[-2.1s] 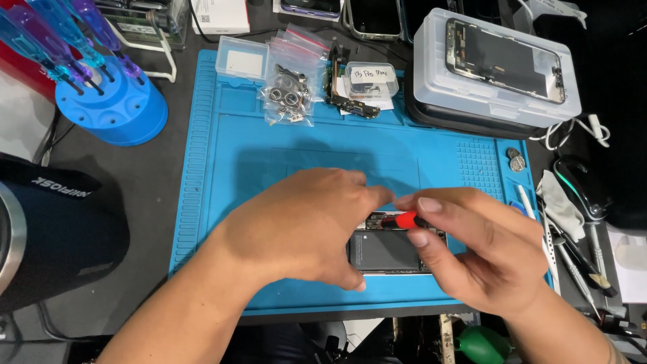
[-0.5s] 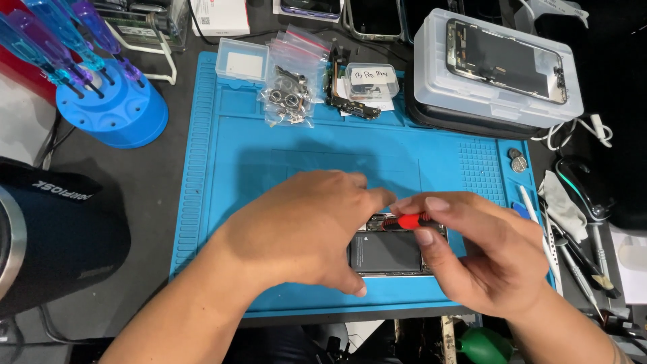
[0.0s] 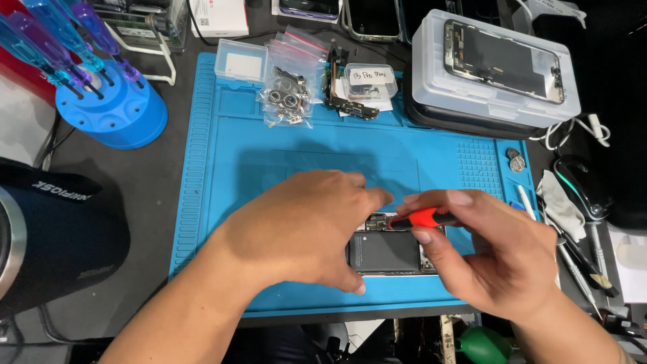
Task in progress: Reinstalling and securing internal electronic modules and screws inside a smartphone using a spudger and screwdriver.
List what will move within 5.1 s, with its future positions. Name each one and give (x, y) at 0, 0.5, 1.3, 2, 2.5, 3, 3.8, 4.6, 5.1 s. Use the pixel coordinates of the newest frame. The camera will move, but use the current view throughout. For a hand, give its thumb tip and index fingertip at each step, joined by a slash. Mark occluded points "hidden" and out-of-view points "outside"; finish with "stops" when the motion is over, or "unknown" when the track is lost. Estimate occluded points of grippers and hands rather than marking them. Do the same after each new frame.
red and black screwdriver: (424, 218) (405, 221) (404, 223) (424, 219) (466, 205) (471, 203) (432, 210) (426, 201) (510, 249)
left hand: (358, 297)/(376, 220) (357, 294)/(371, 227) (359, 295)/(375, 221) (369, 265)/(379, 216) (399, 218)/(362, 243) (386, 208)/(360, 232) (338, 201)/(375, 203) (381, 222)/(374, 206) (381, 216)/(386, 177)
right hand: (425, 233)/(451, 197) (409, 236)/(423, 206) (414, 234)/(426, 206) (425, 233)/(461, 200) (455, 214)/(530, 168) (465, 213)/(543, 186) (422, 224)/(406, 215) (435, 215)/(418, 192) (516, 260)/(510, 237)

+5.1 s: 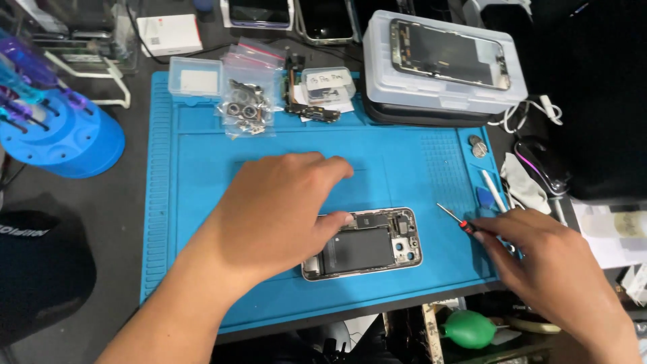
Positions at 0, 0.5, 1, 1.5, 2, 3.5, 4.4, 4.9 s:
red and black screwdriver: (477, 233) (456, 211) (466, 219) (496, 238) (569, 206) (541, 214) stops
left hand: (346, 216)/(348, 176) (343, 210)/(343, 172) (345, 210)/(343, 172) (341, 204)/(340, 171) (333, 200)/(337, 175) (331, 280)/(350, 223) (330, 280)/(352, 221) (324, 270)/(356, 204)
right hand: (483, 243)/(476, 221) (458, 215)/(455, 207) (465, 194)/(467, 196) (473, 191)/(473, 183) (567, 226)/(569, 208) (402, 274)/(398, 225) (397, 275)/(399, 226) (407, 277)/(400, 195)

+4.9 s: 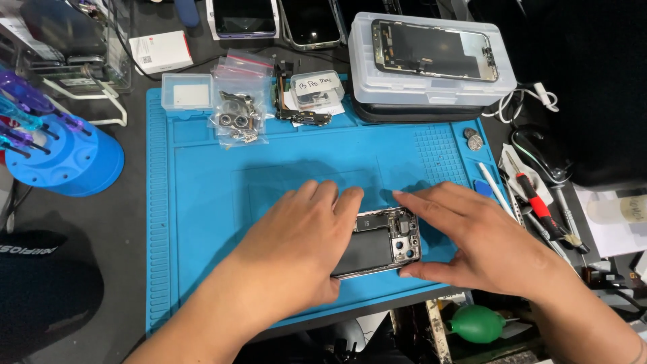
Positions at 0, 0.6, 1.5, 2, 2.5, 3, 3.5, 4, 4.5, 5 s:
opened smartphone body: (363, 246) (363, 250) (379, 243) (359, 238) stops
white plastic spudger: (498, 193) (498, 193) (498, 193) (498, 193) (498, 193) (508, 203) (539, 234) (536, 251) (488, 264) (463, 277)
left hand: (324, 275)/(351, 207) (367, 214)/(325, 234) (348, 292)/(370, 186) (340, 280)/(324, 238) (343, 279)/(322, 235) (342, 280)/(335, 228) (341, 291)/(339, 224) (307, 286)/(346, 213) (290, 249)/(349, 216) (299, 247)/(351, 216)
right hand: (406, 277)/(394, 196) (408, 265)/(392, 202) (397, 216)/(402, 235) (535, 212)/(536, 210) (563, 205)/(566, 208) (504, 207)/(519, 210) (538, 247)/(545, 198) (501, 258)/(487, 242) (465, 270)/(450, 255) (440, 285)/(427, 270)

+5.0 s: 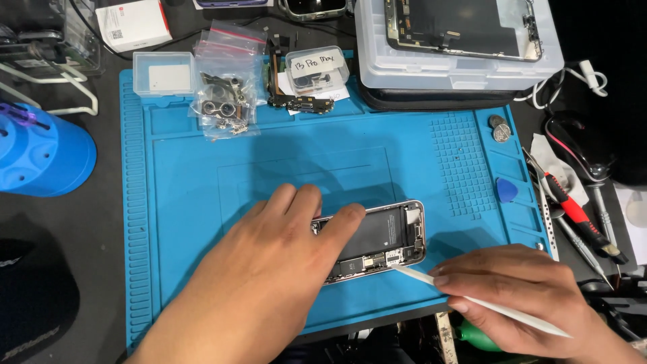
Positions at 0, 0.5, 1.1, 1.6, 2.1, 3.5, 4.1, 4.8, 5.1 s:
red and black screwdriver: (571, 208) (571, 208) (571, 208) (574, 209) (587, 183) stops
white plastic spudger: (482, 301) (508, 296) (539, 223) stops
black tweezers with pale tips: hidden hidden hidden hidden (581, 240) (503, 285) (503, 293) (451, 299) (452, 298)
left hand: (292, 252)/(352, 217) (293, 256)/(355, 214) (295, 261)/(353, 212) (303, 282)/(351, 215) (298, 269)/(352, 214) (291, 265)/(346, 210) (284, 252)/(342, 210) (285, 243)/(348, 203) (290, 243)/(352, 201)
right hand: (452, 303)/(438, 283) (478, 303)/(460, 280) (593, 216)/(596, 209) (579, 233)/(586, 208) (572, 216)/(575, 205) (479, 311)/(492, 281) (460, 291)/(446, 270) (417, 296)/(413, 279) (418, 296)/(413, 280)

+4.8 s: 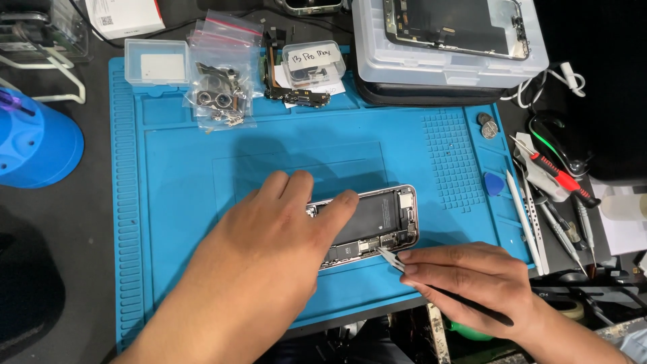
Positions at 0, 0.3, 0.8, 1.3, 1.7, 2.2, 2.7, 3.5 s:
black tweezers with pale tips: (445, 289) (445, 288) (446, 288) (452, 292) (506, 287) (595, 220) (561, 218) (554, 218)
left hand: (282, 236)/(344, 197) (287, 237)/(348, 194) (286, 238)/(348, 194) (290, 238)/(344, 196) (292, 246)/(345, 197) (296, 266)/(340, 197) (302, 274)/(342, 197) (299, 273)/(342, 200)
right hand: (412, 288)/(408, 270) (413, 287)/(408, 271) (414, 284)/(410, 271) (417, 285)/(415, 273) (455, 284)/(459, 269) (600, 234)/(593, 211) (601, 221)/(599, 199) (569, 248)/(570, 229)

